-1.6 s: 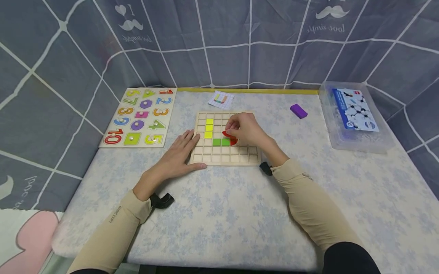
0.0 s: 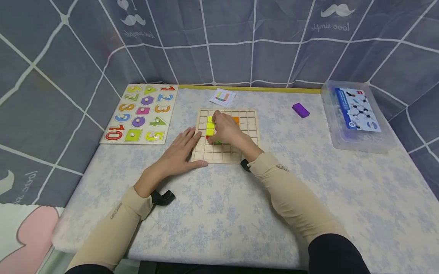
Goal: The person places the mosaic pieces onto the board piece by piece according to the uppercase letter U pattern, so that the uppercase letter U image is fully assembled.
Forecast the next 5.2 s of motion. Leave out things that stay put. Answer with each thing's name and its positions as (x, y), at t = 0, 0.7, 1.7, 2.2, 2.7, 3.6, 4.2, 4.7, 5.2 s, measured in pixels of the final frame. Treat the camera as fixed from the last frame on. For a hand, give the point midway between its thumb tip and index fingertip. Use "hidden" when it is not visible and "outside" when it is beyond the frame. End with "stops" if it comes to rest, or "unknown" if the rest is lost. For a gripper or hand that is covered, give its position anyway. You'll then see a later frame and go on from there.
right hand: (206, 131) (204, 127) (206, 134) (213, 133) (234, 121) (234, 126) (236, 137) (241, 134) (236, 143)

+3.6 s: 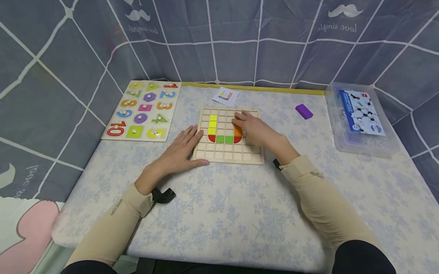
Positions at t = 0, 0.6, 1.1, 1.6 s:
right hand: (237, 126) (238, 137) (243, 134) (238, 142)

